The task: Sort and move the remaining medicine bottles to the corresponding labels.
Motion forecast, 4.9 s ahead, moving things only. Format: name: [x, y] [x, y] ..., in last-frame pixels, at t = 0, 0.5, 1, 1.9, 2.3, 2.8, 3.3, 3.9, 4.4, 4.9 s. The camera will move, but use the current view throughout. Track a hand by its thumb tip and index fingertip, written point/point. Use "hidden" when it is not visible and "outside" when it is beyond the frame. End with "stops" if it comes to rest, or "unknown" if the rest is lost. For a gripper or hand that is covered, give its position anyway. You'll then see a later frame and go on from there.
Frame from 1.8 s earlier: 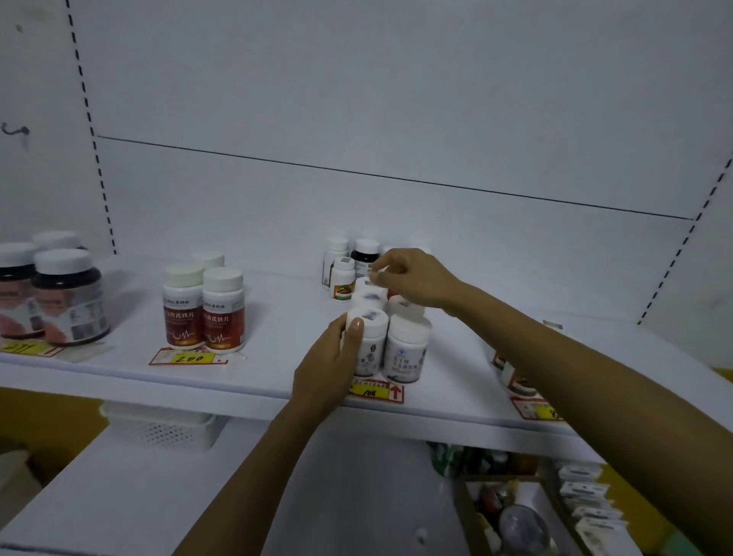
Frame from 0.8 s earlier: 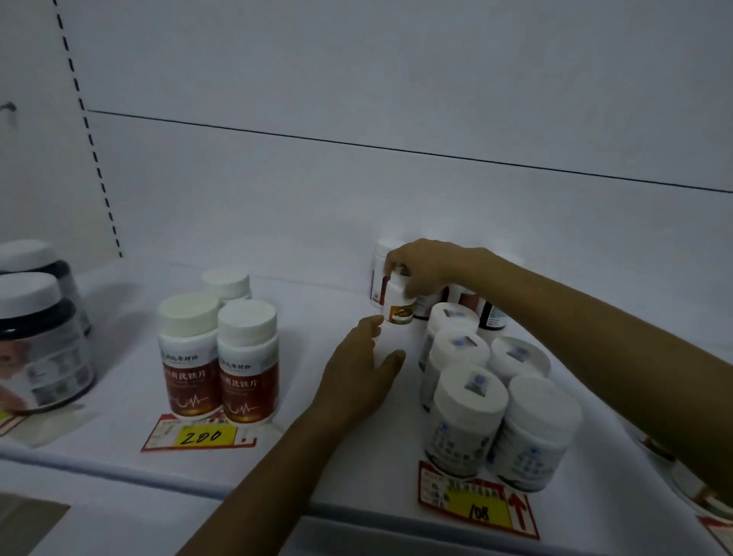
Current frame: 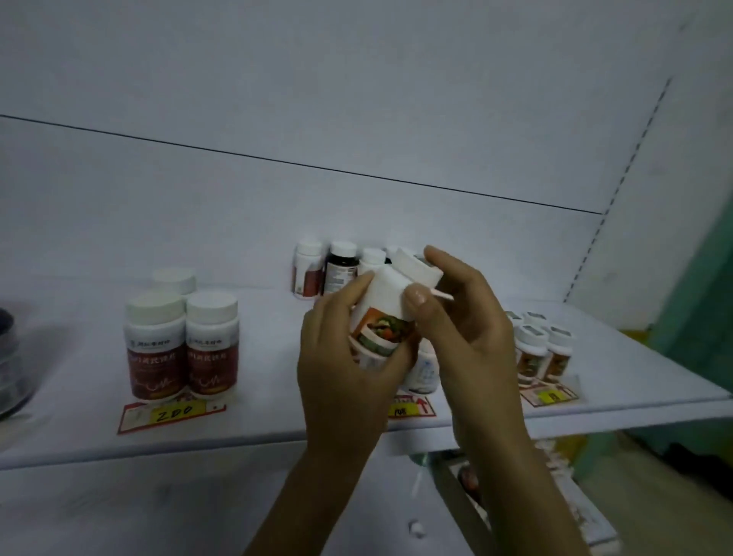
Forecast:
small white bottle with orange and green label: [389, 310] [437, 458] [476, 484] [544, 280] [498, 292] [486, 306] [485, 306] [483, 318] stops
left hand: [414, 330]/[363, 281] [497, 547]/[437, 436] outside/[466, 454] [543, 353]/[502, 301] [526, 315]/[499, 306] [555, 349]/[531, 304] [558, 349]/[530, 304] [563, 289]/[498, 265] [449, 259]/[429, 231] [401, 249]/[383, 233]
right hand: [410, 295]/[421, 248] [476, 428]/[471, 378] [518, 461]/[509, 427] [564, 253]/[558, 250] [503, 280]/[491, 266] [495, 294]/[479, 297] [492, 287]/[485, 303] [492, 273]/[476, 283] [425, 248]/[418, 239] [389, 258]/[392, 245]

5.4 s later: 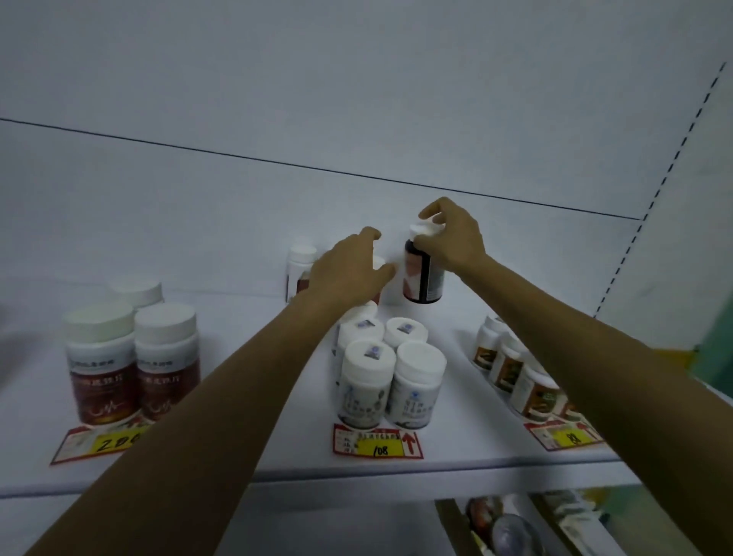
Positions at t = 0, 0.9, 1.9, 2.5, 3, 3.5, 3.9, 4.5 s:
dark bottle with pink label and white cap: [425, 266] [264, 312] outside outside outside outside outside hidden
left hand: [397, 261]/[377, 227] [321, 388]/[213, 291] outside outside outside outside outside outside
right hand: [413, 237]/[423, 217] [265, 228]/[269, 207] outside outside outside outside outside outside

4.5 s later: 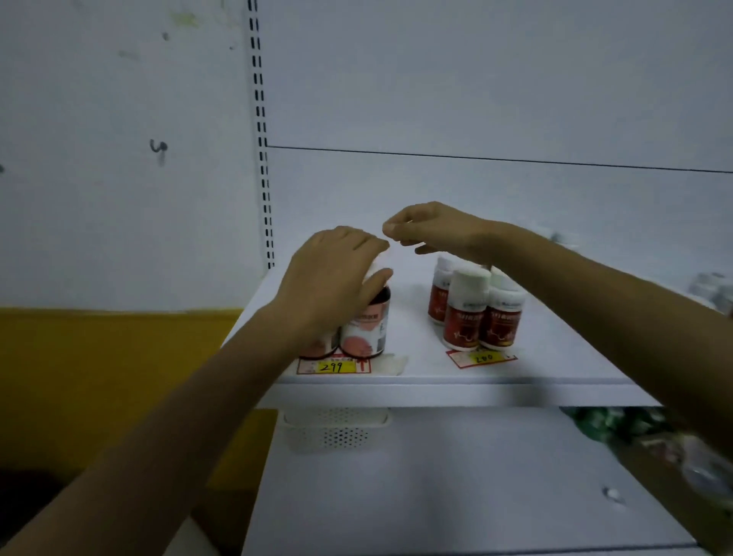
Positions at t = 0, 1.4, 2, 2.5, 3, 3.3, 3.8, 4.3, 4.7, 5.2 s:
dark bottle with pink label and white cap: hidden [541, 255] [523, 181] [421, 178] [341, 192] [318, 184] [261, 222] [239, 287] [252, 213] [301, 247]
left hand: [390, 267]/[386, 236] [579, 241]/[567, 232] [538, 191]/[504, 156] [418, 168]/[409, 175] [351, 201]/[335, 169] [324, 196]/[321, 175] [271, 237]/[263, 204] [248, 301]/[237, 266] [256, 227]/[241, 190] [285, 257]/[302, 256]
right hand: [385, 228]/[385, 231] [531, 236]/[528, 223] [505, 140]/[509, 142] [419, 124]/[422, 131] [328, 131]/[347, 143] [322, 123]/[325, 144] [284, 168]/[278, 175] [246, 238]/[241, 236] [248, 187]/[256, 168] [303, 244]/[299, 235]

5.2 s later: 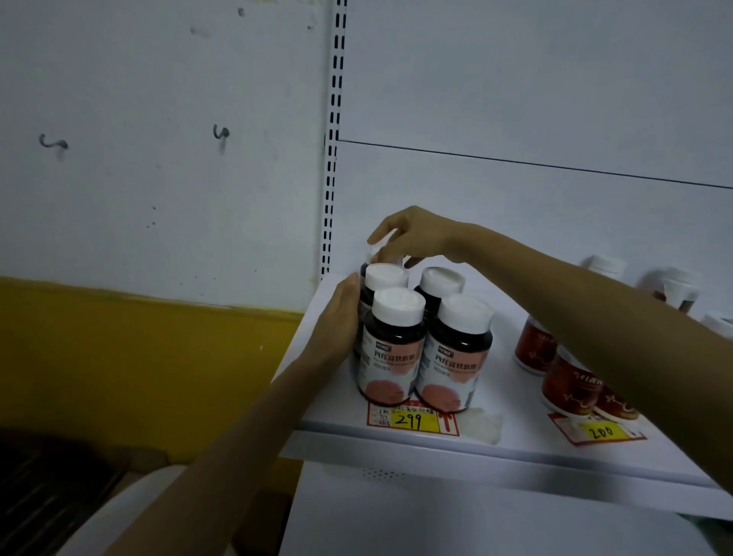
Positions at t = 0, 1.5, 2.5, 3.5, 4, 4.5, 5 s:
dark bottle with pink label and white cap: [373, 261] [394, 261] stops
white bottle with red label: [605, 268] [605, 268] [662, 220] outside outside outside outside
left hand: [356, 273]/[372, 270] [632, 267]/[620, 222] [732, 222]/[713, 141] outside outside outside outside/[719, 429]
right hand: [376, 258]/[371, 246] [640, 258]/[635, 227] [679, 193]/[699, 157] outside outside outside outside

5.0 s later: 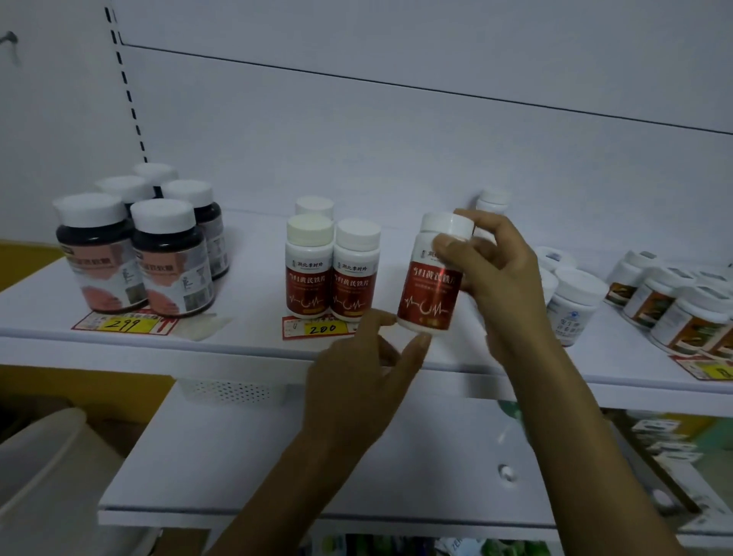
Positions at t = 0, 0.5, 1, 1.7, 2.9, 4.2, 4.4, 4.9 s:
white bottle with red label: [435, 273] [390, 242] [353, 213] [362, 215] stops
white bottle with red label: [493, 203] [493, 203] [493, 203] [493, 203] [493, 203] [492, 209] [485, 214] [487, 167]
left hand: [428, 334]/[400, 316] [371, 282]/[349, 233] [367, 282]/[352, 236] [342, 307]/[306, 224] [331, 299]/[301, 230] [512, 207]/[498, 150] [517, 214]/[499, 159] [500, 208]/[459, 158]
right hand: [445, 234]/[461, 210] [386, 231]/[382, 204] [363, 228]/[346, 209] [383, 226]/[348, 235] [342, 249]/[349, 238] [485, 196]/[494, 175] [474, 201]/[483, 187] [489, 117]/[491, 120]

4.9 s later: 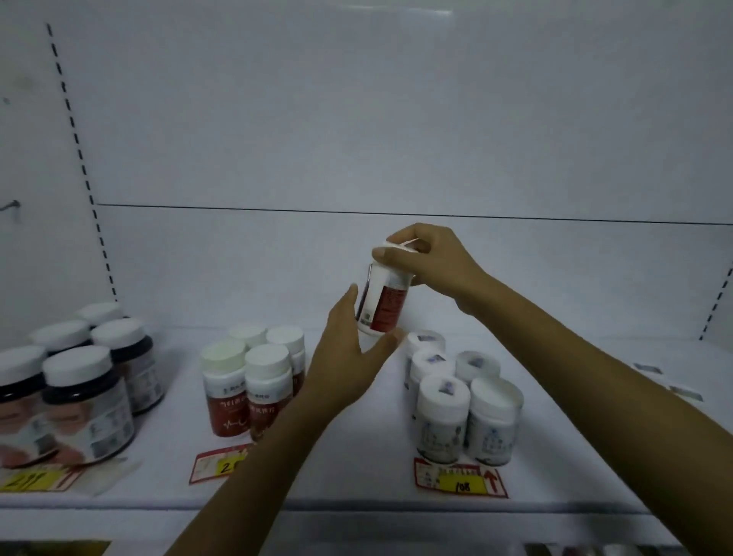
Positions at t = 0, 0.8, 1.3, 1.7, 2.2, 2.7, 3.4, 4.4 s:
white bottle with red label: [386, 289] [240, 550] [220, 552] [221, 544] [262, 333] [264, 296] [255, 318] [255, 318]
left hand: [399, 327]/[363, 281] outside/[233, 554] outside/[209, 548] outside/[223, 546] [231, 431]/[193, 377] [216, 383]/[194, 345] [188, 321]/[232, 322] [199, 341]/[208, 317]
right hand: [376, 249]/[387, 246] [287, 471]/[274, 454] [265, 491]/[267, 481] [278, 453]/[274, 456] [273, 282]/[286, 292] [261, 281]/[277, 264] [298, 291]/[310, 296] [232, 401]/[310, 344]

